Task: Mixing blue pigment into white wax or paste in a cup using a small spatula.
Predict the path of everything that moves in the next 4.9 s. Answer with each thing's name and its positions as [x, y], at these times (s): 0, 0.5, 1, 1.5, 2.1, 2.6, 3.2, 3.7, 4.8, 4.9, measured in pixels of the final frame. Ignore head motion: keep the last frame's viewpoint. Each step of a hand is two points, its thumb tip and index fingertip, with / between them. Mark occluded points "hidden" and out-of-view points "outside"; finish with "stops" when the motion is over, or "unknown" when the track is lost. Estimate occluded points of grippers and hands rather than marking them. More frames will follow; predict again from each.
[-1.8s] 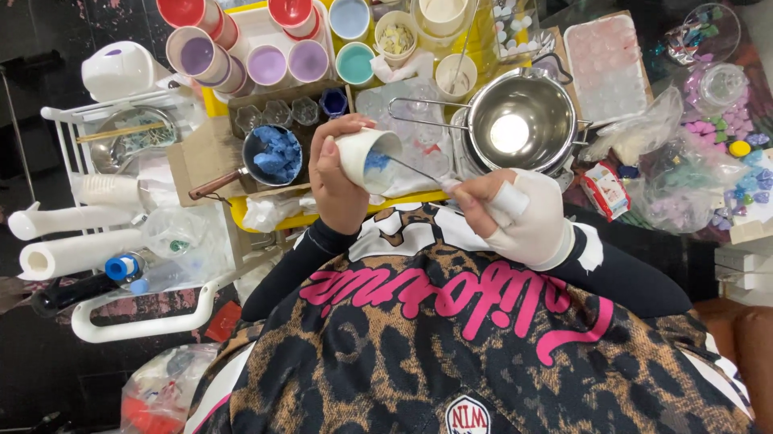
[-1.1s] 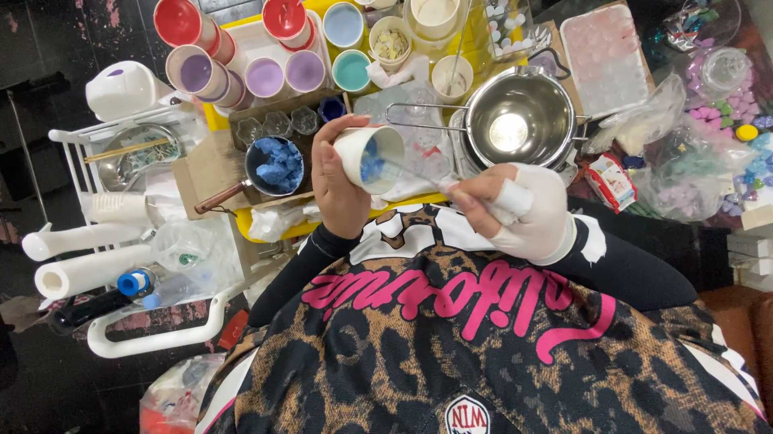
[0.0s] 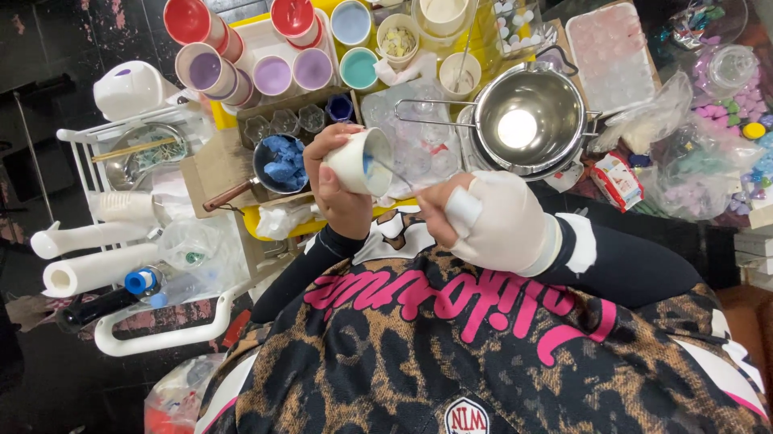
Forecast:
white paper cup with blue wax: [361, 163] [356, 166] [355, 164] [354, 167] [356, 166] [353, 169] [348, 172] [352, 174] [355, 189] [356, 186]
small metal spatula with wrapped handle: [417, 193] [418, 211] [413, 202] [417, 198] [415, 200] [422, 195] [410, 205] [419, 191] [408, 196] [405, 200]
left hand: [326, 170]/[340, 141] [309, 159]/[335, 134] [305, 154]/[335, 132] [307, 157]/[337, 134] [311, 157]/[339, 134] [306, 161]/[333, 141] [301, 150]/[335, 138] [305, 150]/[341, 140] [324, 144]/[376, 150] [328, 148]/[378, 150]
right hand: [425, 210]/[427, 200] [433, 242]/[429, 225] [445, 243]/[419, 220] [430, 226]/[424, 209] [430, 228]/[427, 219] [433, 208]/[447, 208] [434, 234]/[425, 224] [430, 218]/[427, 210] [427, 226]/[418, 212] [431, 229]/[407, 216]

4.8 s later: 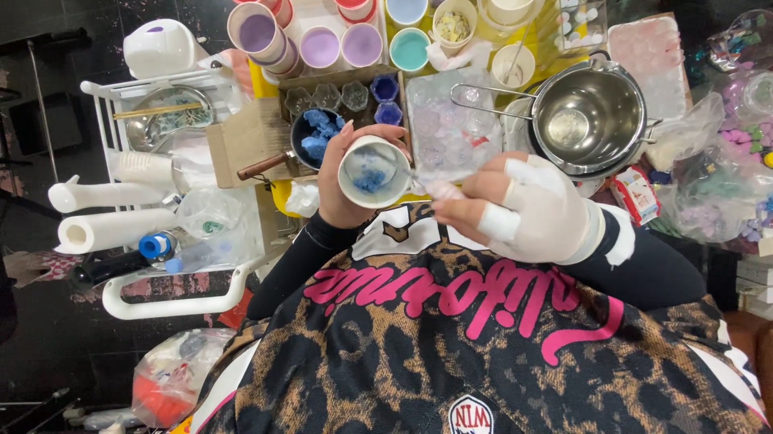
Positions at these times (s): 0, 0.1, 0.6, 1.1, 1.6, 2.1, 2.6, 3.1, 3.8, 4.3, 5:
white paper cup with blue wax: [373, 172] [375, 169] [382, 171] [383, 161] [391, 160] [386, 164] [380, 161] [380, 156] [375, 148] [372, 148] [376, 143]
small metal spatula with wrapped handle: [432, 186] [427, 189] [433, 180] [444, 172] [454, 168] [431, 198] [431, 185] [440, 171] [440, 165] [450, 162] [439, 161]
left hand: [347, 123]/[400, 134] [350, 128]/[402, 135] [366, 125]/[415, 140] [370, 129]/[408, 133] [373, 122]/[415, 131] [365, 121]/[410, 129] [356, 124]/[397, 118] [355, 121]/[391, 108] [347, 113]/[382, 106] [342, 115]/[376, 104] [344, 109]/[379, 96]
right hand: [447, 219]/[441, 203] [451, 222]/[428, 206] [463, 214]/[441, 202] [459, 208]/[458, 188] [458, 190]/[471, 179] [461, 231]/[441, 215] [450, 216]/[442, 208] [445, 204]/[446, 191] [452, 184]/[447, 183] [460, 187]/[466, 180] [445, 189]/[451, 181]

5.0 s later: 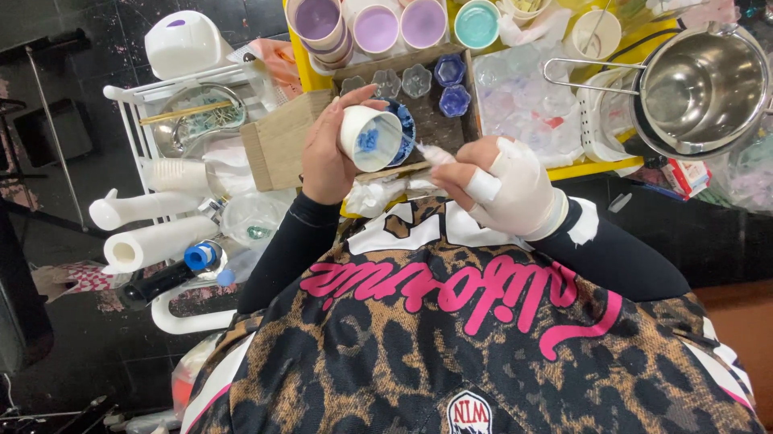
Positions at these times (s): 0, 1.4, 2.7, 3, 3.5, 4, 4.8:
white paper cup with blue wax: [370, 137] [378, 124] [356, 109] [358, 117] [358, 126] [353, 128] [363, 128]
small metal spatula with wrapped handle: [430, 152] [420, 129] [448, 138] [417, 131] [400, 126] [405, 128] [408, 154]
left hand: [335, 106]/[369, 89] [372, 101]/[385, 89] [315, 75]/[352, 68] [316, 79]/[359, 75] [335, 77]/[372, 91] [326, 77]/[370, 88] [341, 83]/[381, 90]
right hand: [439, 181]/[442, 173] [427, 147]/[430, 139] [466, 148]/[474, 138] [423, 146]/[427, 137] [404, 147]/[409, 131] [421, 122]/[418, 122] [420, 183]/[419, 165]

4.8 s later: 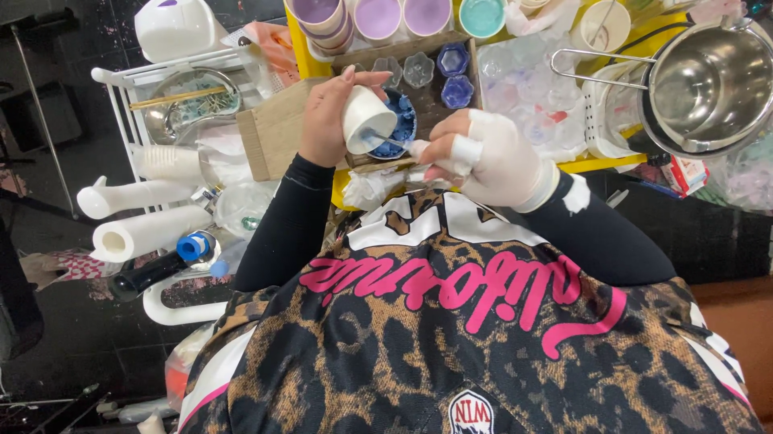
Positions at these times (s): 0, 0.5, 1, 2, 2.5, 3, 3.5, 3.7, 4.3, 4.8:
small metal spatula with wrapped handle: [414, 147] [419, 146] [417, 142] [420, 131] [423, 128] [409, 128] [407, 122] [417, 137] [421, 141] [409, 130]
left hand: [346, 72]/[386, 80] [351, 74]/[382, 76] [353, 74]/[379, 73] [359, 70]/[379, 68] [345, 66]/[371, 63] [330, 63]/[373, 61] [340, 66]/[379, 67] [340, 66]/[376, 66] [343, 69]/[368, 59] [339, 66]/[363, 53]
right hand: [426, 177]/[426, 158] [431, 170]/[434, 152] [428, 164]/[429, 147] [429, 156]/[427, 138] [432, 152]/[436, 133] [417, 149]/[424, 132] [413, 147]/[416, 129] [427, 160]/[427, 144] [433, 163]/[430, 149] [419, 153]/[421, 134]

